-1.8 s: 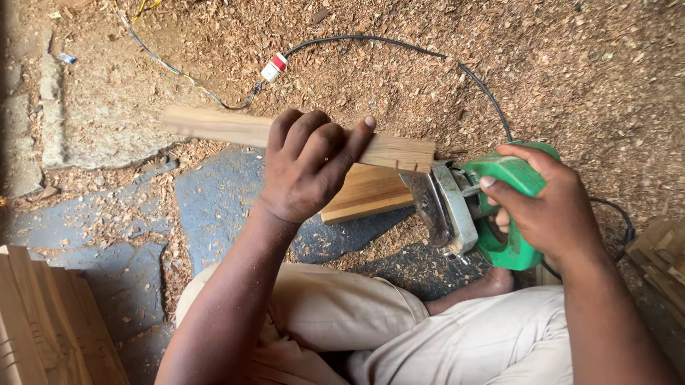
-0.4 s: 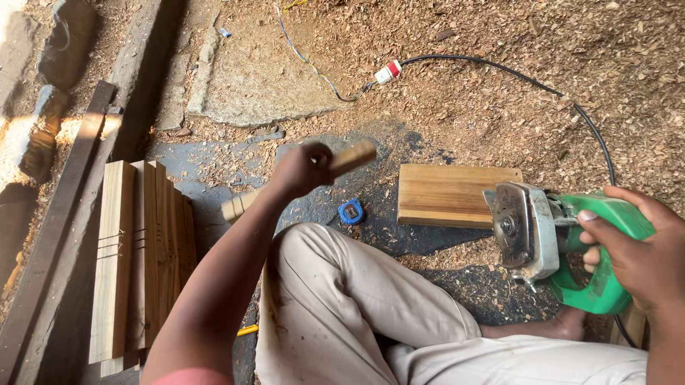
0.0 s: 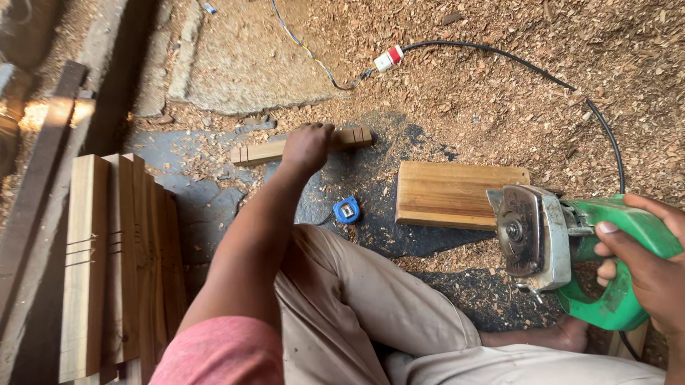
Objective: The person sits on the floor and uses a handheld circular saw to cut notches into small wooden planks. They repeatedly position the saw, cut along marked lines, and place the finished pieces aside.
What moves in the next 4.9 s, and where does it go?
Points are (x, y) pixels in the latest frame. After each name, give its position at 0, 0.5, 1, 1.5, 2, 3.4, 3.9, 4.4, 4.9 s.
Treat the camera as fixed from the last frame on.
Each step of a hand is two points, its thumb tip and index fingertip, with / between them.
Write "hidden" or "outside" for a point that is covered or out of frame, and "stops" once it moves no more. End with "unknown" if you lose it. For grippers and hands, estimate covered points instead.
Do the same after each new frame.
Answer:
green handheld circular saw: (578, 252) (580, 240) (577, 248) (574, 259) (618, 264) (528, 221) (522, 216) (521, 213) (514, 210)
brown notched wooden plank: (302, 147) (321, 141) (292, 149) stops
pale streaked wooden plank: (85, 267) (85, 267) (77, 268) (338, 165) (408, 173) (391, 176) stops
left hand: (321, 142)/(329, 136) (325, 163)/(331, 136) (122, 236)/(85, 250) (360, 169)/(352, 157) (420, 199)/(427, 154) (438, 201)/(438, 181) (436, 201)/(435, 181) (432, 199)/(434, 182) (430, 198)/(432, 183)

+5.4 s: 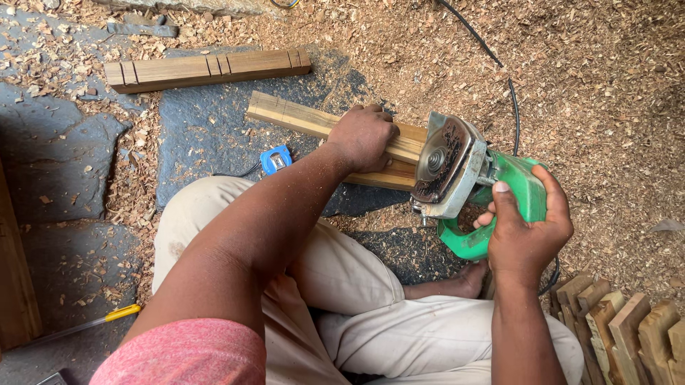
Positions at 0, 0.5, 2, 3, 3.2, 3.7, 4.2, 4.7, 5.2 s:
green handheld circular saw: (479, 185) (478, 178) (500, 216) (485, 152) (504, 148) (574, 232) (563, 227) (554, 235) (556, 238)
pale streaked wooden plank: (339, 129) (341, 129) (346, 130) (339, 125) (341, 129) (348, 131) (356, 136) (363, 149) (359, 152)
left hand: (383, 159)/(386, 140) (383, 161)/(386, 139) (381, 155)/(384, 145) (381, 158)/(380, 140) (382, 164)/(385, 136) (390, 159)/(391, 131) (392, 167)/(407, 140) (393, 180)/(427, 183) (393, 178)/(421, 152)
right hand: (500, 185)/(529, 164) (502, 176)/(531, 156) (527, 214)/(558, 188) (509, 144)/(541, 127) (530, 131)/(563, 113) (608, 231)/(637, 217) (593, 222)/(615, 207) (580, 224)/(603, 209) (581, 227)/(604, 211)

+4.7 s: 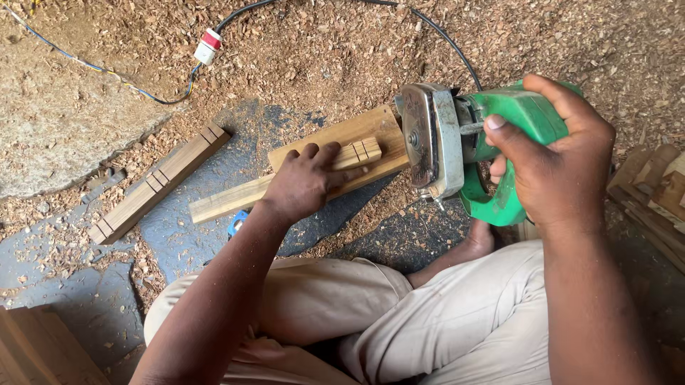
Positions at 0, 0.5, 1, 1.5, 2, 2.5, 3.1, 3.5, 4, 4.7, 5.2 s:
green handheld circular saw: (482, 148) (485, 149) (498, 155) (498, 143) (488, 133) (410, 171) (392, 155) (388, 152) (383, 144) (377, 141) (375, 138)
pale streaked wooden plank: (287, 181) (287, 184) (302, 156) (318, 122) (283, 160) (270, 162) stops
left hand: (335, 184)/(365, 164) (336, 181)/(343, 141) (304, 107)/(261, 72) (319, 143)/(295, 107) (297, 168)/(295, 147) (313, 163)/(301, 141) (313, 165)/(300, 148) (312, 167)/(301, 150) (312, 166)/(301, 150) (309, 170)/(302, 151) (307, 170)/(300, 151)
right hand: (494, 121)/(517, 82) (496, 123)/(521, 82) (507, 127)/(533, 85) (515, 119)/(541, 72) (496, 116)/(523, 64) (418, 152)/(437, 107) (399, 147)/(416, 108) (397, 143)/(413, 104) (393, 138)/(409, 98) (386, 130)/(401, 92) (384, 124)/(398, 86)

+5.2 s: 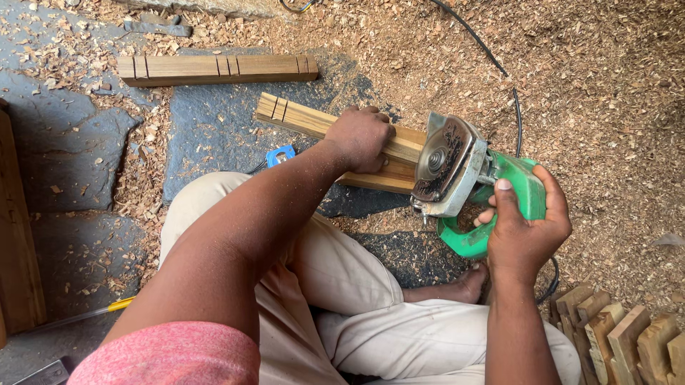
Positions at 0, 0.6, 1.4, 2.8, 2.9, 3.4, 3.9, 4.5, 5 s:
green handheld circular saw: (479, 184) (479, 176) (486, 145) (527, 252) (530, 251) (523, 250) (519, 248) (518, 225) (503, 215)
pale streaked wooden plank: (346, 129) (345, 128) (350, 127) (356, 130) (357, 128) (355, 130) (359, 127) (350, 130) (361, 128)
left hand: (377, 160)/(380, 140) (377, 159)/(380, 140) (377, 160)/(379, 140) (355, 144)/(355, 117) (354, 144)/(354, 116) (355, 145)/(351, 118) (359, 142)/(356, 118) (375, 153)/(375, 128) (389, 160)/(387, 134)
right hand: (501, 182)/(530, 165) (502, 171)/(529, 153) (514, 132)/(542, 114) (545, 236)/(564, 215) (547, 237)/(566, 216) (537, 236)/(554, 216) (532, 235)/(550, 216) (545, 216)/(569, 193) (519, 211)/(546, 194)

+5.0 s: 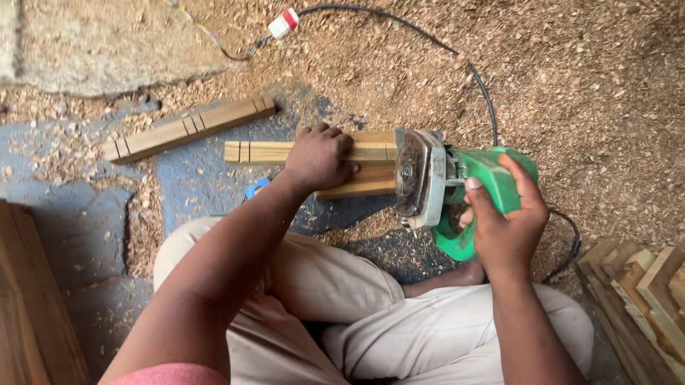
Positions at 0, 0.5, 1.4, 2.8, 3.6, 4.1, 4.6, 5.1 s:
green handheld circular saw: (460, 190) (457, 183) (442, 155) (475, 203) (478, 195) (481, 190) (485, 193) (456, 174)
pale streaked wooden plank: (319, 152) (317, 152) (316, 150) (285, 141) (231, 142) (204, 149) (212, 124) (187, 152)
left hand: (354, 171)/(345, 149) (351, 170)/(342, 147) (347, 171)/(337, 152) (324, 140)/(310, 125) (260, 129)/(255, 122) (234, 130)/(212, 103) (228, 108)/(217, 83) (164, 147)/(126, 124)
right hand: (472, 182)/(496, 156) (467, 178)/(491, 153) (456, 142)/(481, 116) (489, 176)/(502, 148) (492, 173)/(504, 145) (495, 167)/(505, 138) (502, 171)/(514, 142) (384, 187)/(393, 159)

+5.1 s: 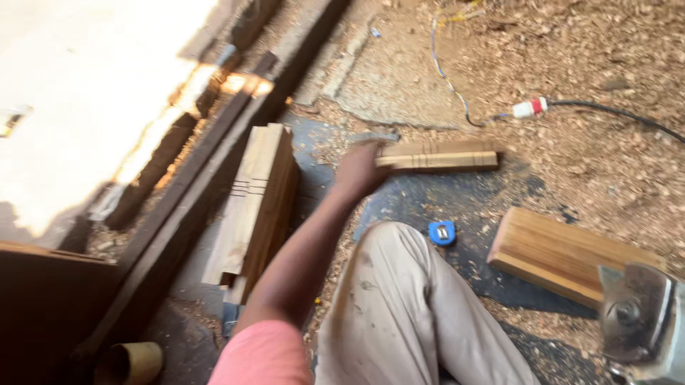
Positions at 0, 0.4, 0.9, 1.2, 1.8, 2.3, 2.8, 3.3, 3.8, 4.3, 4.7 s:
green handheld circular saw: (648, 326) hidden hidden hidden outside (642, 343) (640, 323) (632, 321) (632, 317) (634, 316) (630, 310)
tan wooden plank with knot: (256, 199) (256, 199) (253, 184) (446, 215) (486, 240) (473, 236) (469, 234) stops
left hand: (393, 172)/(381, 149) (269, 223)/(247, 200) (264, 194)/(253, 164) (424, 223)/(437, 201) (498, 248)/(498, 240) (512, 270)/(510, 250) stops
right hand: (552, 294)/(570, 277) (399, 215)/(402, 191) (427, 225)/(432, 205) (566, 264)/(584, 250) outside (653, 341)/outside (654, 329)/outside (652, 325)/outside (653, 324)/outside (653, 319)/outside (651, 316)/outside

